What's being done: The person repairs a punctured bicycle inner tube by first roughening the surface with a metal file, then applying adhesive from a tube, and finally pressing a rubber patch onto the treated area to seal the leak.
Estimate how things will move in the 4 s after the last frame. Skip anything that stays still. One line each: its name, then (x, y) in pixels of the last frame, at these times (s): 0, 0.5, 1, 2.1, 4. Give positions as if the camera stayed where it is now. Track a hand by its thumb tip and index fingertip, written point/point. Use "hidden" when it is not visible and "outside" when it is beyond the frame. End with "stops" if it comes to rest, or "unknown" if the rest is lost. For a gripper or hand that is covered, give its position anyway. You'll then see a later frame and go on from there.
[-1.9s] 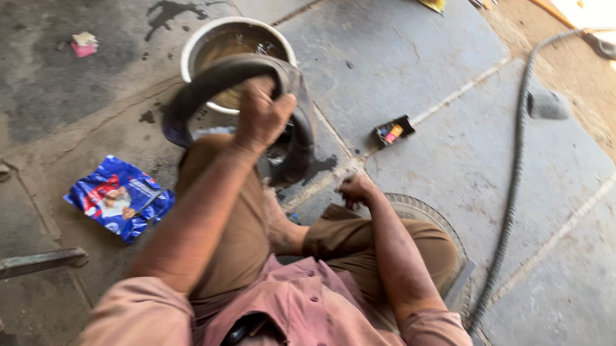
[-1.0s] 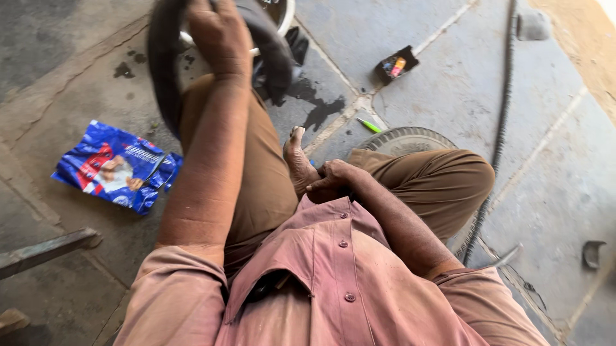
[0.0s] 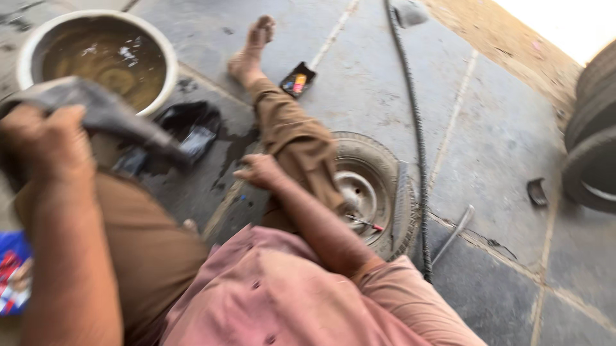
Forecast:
black rubber inner tube: (101, 111) (99, 143) (97, 183) (77, 211) (147, 194)
flat metal file: (399, 205) (399, 205) (399, 205) (399, 205) (340, 132)
right hand: (234, 176)/(242, 161) (220, 160)/(223, 151) (222, 143)/(219, 140) (114, 173)/(115, 174) (356, 153)/(349, 146)

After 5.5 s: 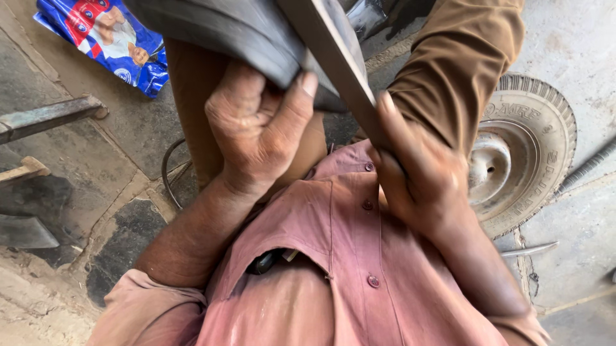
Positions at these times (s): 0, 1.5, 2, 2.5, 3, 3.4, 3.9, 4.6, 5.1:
black rubber inner tube: (250, 34) (241, 18) (262, 16) (249, 14) (247, 13) (245, 11) (249, 9) (254, 1) outside
flat metal file: (337, 62) (366, 77) (380, 83) (362, 71) (361, 54) (360, 63) (389, 40) hidden (407, 55)
left hand: (313, 85)/(309, 80) (322, 78)/(316, 76) (324, 77)/(319, 68) (326, 76)/(323, 71) (331, 89)/(325, 71) (331, 87)/(326, 80) (324, 84)/(323, 71) (326, 82)/(324, 70) (327, 75)/(324, 58)
right hand: (382, 149)/(391, 99) (408, 170)/(415, 107) (412, 167)/(426, 101) (400, 154)/(414, 94) (397, 147)/(407, 89) (398, 149)/(412, 93) (392, 133)/(405, 70) (407, 166)/(426, 101) (398, 143)/(412, 85)

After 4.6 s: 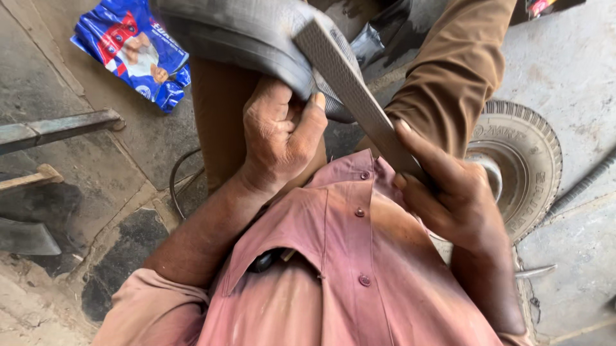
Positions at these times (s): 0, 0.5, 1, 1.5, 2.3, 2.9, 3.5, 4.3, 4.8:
black rubber inner tube: (252, 37) (240, 36) (251, 35) (248, 35) (263, 64) (305, 77) stops
flat metal file: (361, 101) (341, 78) (351, 59) (348, 56) (466, 75) (544, 142) (503, 195) (525, 201) (525, 201)
left hand: (315, 101)/(312, 91) (316, 95)/(312, 81) (317, 97)/(313, 92) (315, 96)/(311, 81) (304, 118)/(308, 120) (226, 153)/(226, 151) (383, 167)/(378, 145) (376, 162)/(369, 148) (374, 158)/(375, 138)
right hand: (390, 170)/(399, 113) (383, 152)/(390, 100) (379, 139)/(388, 87) (381, 140)/(389, 87) (452, 142)/(470, 95) (522, 160)/(544, 149) (475, 210)/(496, 209) unknown

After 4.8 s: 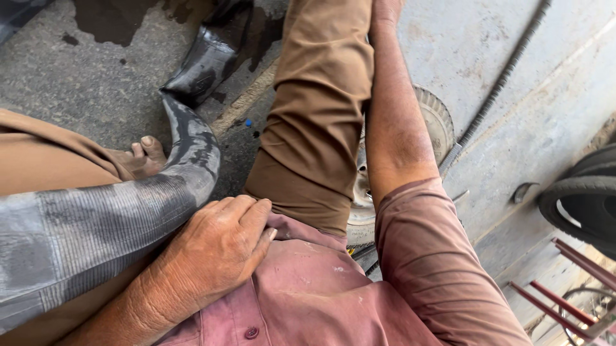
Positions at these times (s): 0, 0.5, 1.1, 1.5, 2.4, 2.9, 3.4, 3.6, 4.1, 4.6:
black rubber inner tube: (101, 221) (101, 221) (101, 221) (101, 221) (101, 221) outside outside outside outside outside
small black open box: hidden hidden (399, 117) (397, 119) (376, 250) stops
red and yellow adhesive tube: (390, 97) (390, 97) (390, 97) (390, 97) (422, 137) (252, 251) outside (119, 337) (177, 292) (252, 201)
small black cap: hidden hidden hidden hidden (407, 177) (286, 297) outside outside hidden hidden
left hand: (272, 235)/(268, 207) (275, 231)/(269, 201) (282, 244)/(277, 221) (278, 246)/(271, 221) outside outside outside outside outside outside

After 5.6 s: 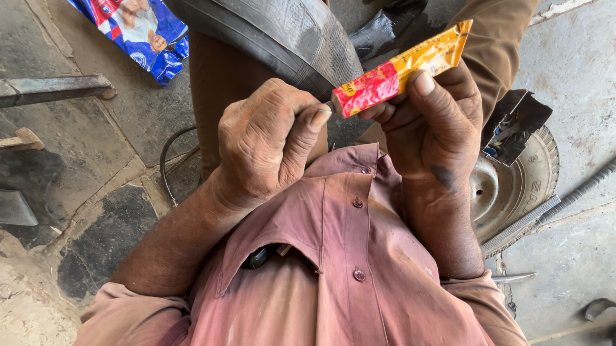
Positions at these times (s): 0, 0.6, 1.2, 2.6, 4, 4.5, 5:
red and yellow adhesive tube: (402, 70) (400, 63) (400, 47) (387, 31) (369, 33) (367, 31) (360, 26)
small black cap: hidden (325, 100) (305, 81) (267, 72) stops
left hand: (328, 109)/(315, 106) (330, 110)/(311, 85) (300, 89)/(295, 73) (265, 85)/(257, 71) stops
right hand: (432, 76)/(417, 69) (431, 69)/(415, 63) (434, 52)/(411, 41) (408, 38)/(431, 2) (383, 29)/(399, 6) (382, 20)/(400, 5) (386, 7)/outside

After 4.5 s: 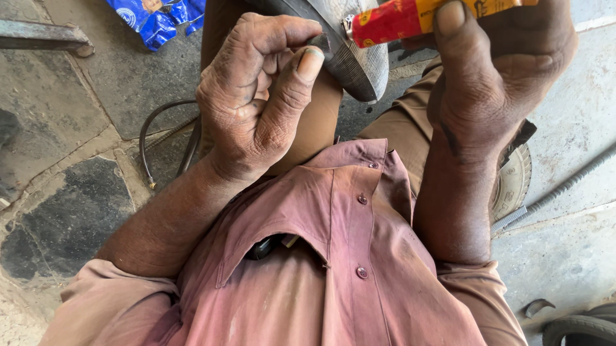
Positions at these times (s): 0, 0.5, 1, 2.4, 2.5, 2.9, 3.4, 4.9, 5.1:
black rubber inner tube: (345, 46) (345, 46) (345, 46) (345, 46) (345, 46) (345, 46) (345, 46) outside outside
red and yellow adhesive tube: (433, 14) (426, 8) (452, 12) (491, 53) (487, 49) (487, 46) (540, 150) (509, 145) (509, 145)
small black cap: (320, 43) (321, 45) (334, 45) (439, 57) (434, 55) (423, 51) hidden hidden hidden
left hand: (311, 60)/(306, 38) (312, 61)/(307, 40) (321, 61)/(320, 42) (446, 70)/(439, 40) (438, 60)/(424, 42) (429, 62)/(420, 41) (239, 49)/(247, 67) (295, 26)/(289, 57) (295, 24)/(288, 54)
right hand: (454, 4)/outside outside (474, 21)/outside (532, 66)/(514, 50) (519, 62)/(511, 37) (512, 63)/(502, 44) (565, 141)/(559, 140) (329, 126)/(346, 42) (329, 116)/(345, 39)

